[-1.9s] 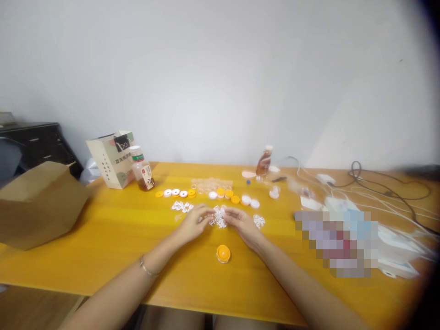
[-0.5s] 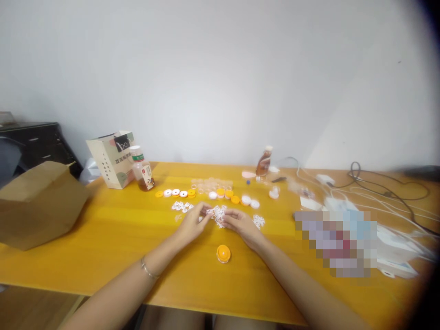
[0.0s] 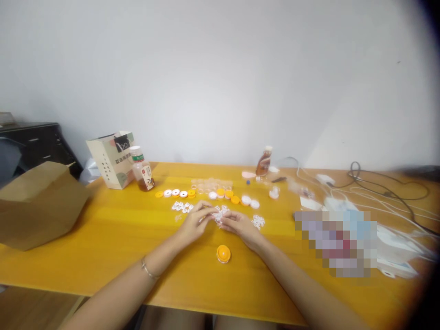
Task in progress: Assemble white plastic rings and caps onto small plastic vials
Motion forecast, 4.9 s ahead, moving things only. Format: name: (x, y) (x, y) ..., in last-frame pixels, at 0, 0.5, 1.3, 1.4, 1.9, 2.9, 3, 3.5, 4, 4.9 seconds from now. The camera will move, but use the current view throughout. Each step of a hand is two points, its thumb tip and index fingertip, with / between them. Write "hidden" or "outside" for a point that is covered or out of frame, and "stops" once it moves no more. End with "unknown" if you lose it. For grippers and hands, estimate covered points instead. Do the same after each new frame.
orange round cap with white base: (223, 253) (223, 253) (223, 253) (223, 253) (223, 253) (223, 253) (223, 253) (223, 253) (223, 253) (221, 240)
small white plastic insert: (219, 217) (217, 218) (218, 220) (218, 220) (217, 219) (217, 217) (217, 217) (216, 218) (212, 213) (220, 234)
left hand: (212, 216)/(219, 212) (213, 218)/(222, 213) (214, 218)/(223, 215) (214, 219)/(223, 216) (213, 218)/(222, 215) (217, 217)/(219, 213) (217, 217)/(219, 213) (217, 217)/(217, 215) (212, 214)/(212, 211) (221, 236)/(224, 236)
right hand: (221, 219)/(222, 219) (220, 221)/(219, 220) (220, 221)/(219, 221) (220, 221)/(219, 222) (220, 220)/(219, 222) (220, 219)/(219, 222) (220, 219)/(219, 221) (219, 220)/(219, 222) (225, 263)/(221, 240) (218, 250)/(218, 236)

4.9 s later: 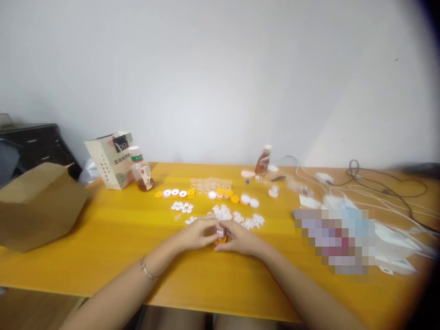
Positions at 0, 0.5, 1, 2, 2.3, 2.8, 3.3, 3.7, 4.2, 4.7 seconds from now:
orange round cap with white base: (221, 239) (221, 239) (220, 232) (221, 222) stops
small white plastic insert: (220, 233) (219, 233) (217, 225) (219, 218) (219, 217) (220, 214) (219, 216) stops
clear plastic vial: hidden hidden hidden hidden (195, 184) (201, 188) (215, 213) (216, 216) stops
left hand: (221, 235)/(224, 235) (222, 237)/(222, 238) (218, 227)/(218, 225) (195, 183)/(196, 177) (196, 185)/(196, 180) (202, 187)/(201, 182) (218, 215)/(218, 207) (218, 218)/(219, 210) (216, 218)/(216, 214) (217, 217)/(218, 210)
right hand: (217, 249)/(218, 236) (217, 250)/(218, 237) (216, 239)/(213, 230) (219, 231)/(219, 219) (219, 230)/(218, 218) (219, 226)/(217, 216) (218, 227)/(215, 218) (217, 228)/(213, 220) (217, 227)/(214, 226) (216, 227)/(213, 226)

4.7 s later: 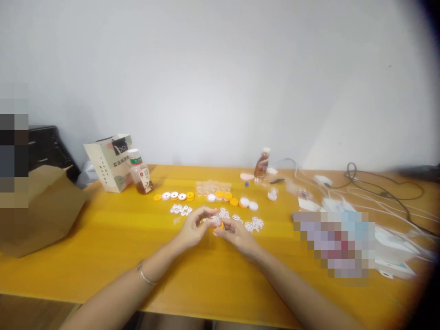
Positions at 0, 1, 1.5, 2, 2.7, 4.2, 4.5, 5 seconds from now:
right hand: (215, 231)/(212, 230) (215, 230)/(214, 232) (217, 226)/(217, 232) (214, 229)/(213, 229) (223, 221)/(214, 220) (221, 222)/(215, 218) (223, 223)/(218, 222) (219, 225)/(222, 223)

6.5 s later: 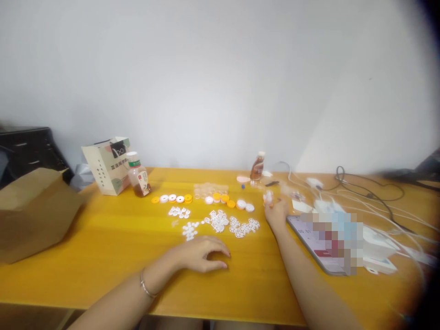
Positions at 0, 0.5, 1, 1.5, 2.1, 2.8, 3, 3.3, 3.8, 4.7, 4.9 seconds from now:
orange round cap with center hole: (155, 200) (155, 200) (155, 200) (155, 200) (167, 200) (179, 201) (206, 235) (204, 240) stops
left hand: (226, 270)/(234, 258) (190, 204)/(194, 201) (170, 212)/(171, 210) (204, 243)/(205, 242) (158, 204)/(159, 202) (182, 205)/(181, 198) (207, 243)/(211, 231) (206, 247)/(209, 239) (196, 237)/(200, 231) (174, 224)/(175, 227) (174, 223)/(175, 227)
right hand: (266, 199)/(276, 196) (260, 197)/(261, 197) (255, 197)/(255, 200) (253, 197)/(254, 200) (251, 198)/(252, 201) (251, 198)/(251, 202) (244, 203)/(244, 206) (226, 216)/(227, 220) (216, 235)/(215, 238) (208, 246)/(207, 236) (208, 247)/(207, 240)

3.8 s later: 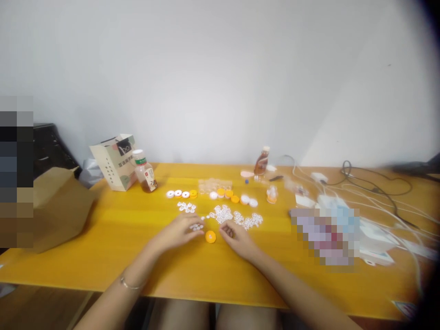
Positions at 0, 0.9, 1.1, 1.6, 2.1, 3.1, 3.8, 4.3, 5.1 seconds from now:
left hand: (203, 231)/(206, 226) (181, 219)/(182, 222) (181, 218)/(182, 221) (208, 232)/(209, 235) (209, 234)/(210, 238) (207, 238)/(213, 238) (208, 240)/(215, 238) (207, 242)/(214, 240) (188, 221)/(191, 223)
right hand: (221, 230)/(220, 232) (214, 240)/(213, 230) (213, 240)/(212, 233) (209, 243)/(208, 236) (209, 244)/(207, 239) (213, 241)/(209, 232) (213, 239)/(213, 238) (213, 241)/(211, 242) (214, 240)/(215, 241)

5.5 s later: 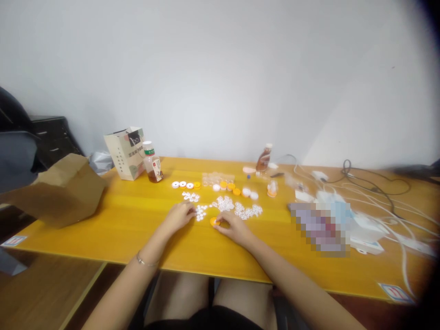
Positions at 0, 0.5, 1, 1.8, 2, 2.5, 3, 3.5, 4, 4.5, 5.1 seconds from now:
orange round cap with center hole: (214, 222) (214, 222) (215, 223) (216, 223) (216, 223) (216, 223) (215, 215) stops
small white plastic ring: hidden (195, 213) (212, 221) hidden hidden hidden hidden hidden hidden hidden hidden
left hand: (195, 213)/(196, 213) (194, 213)/(193, 216) (211, 224)/(212, 224) (212, 227)/(214, 228) (211, 224)/(215, 226) (213, 222)/(215, 224) (208, 209)/(211, 209) (205, 207)/(206, 206) (205, 208)/(207, 210) (212, 209)/(214, 209) (212, 209)/(213, 209)
right hand: (216, 225)/(217, 223) (217, 228)/(215, 219) (216, 227)/(214, 221) (216, 228)/(213, 221) (215, 227)/(214, 221) (214, 227)/(213, 221) (215, 220)/(216, 212) (213, 213)/(213, 205) (212, 216)/(212, 208) stops

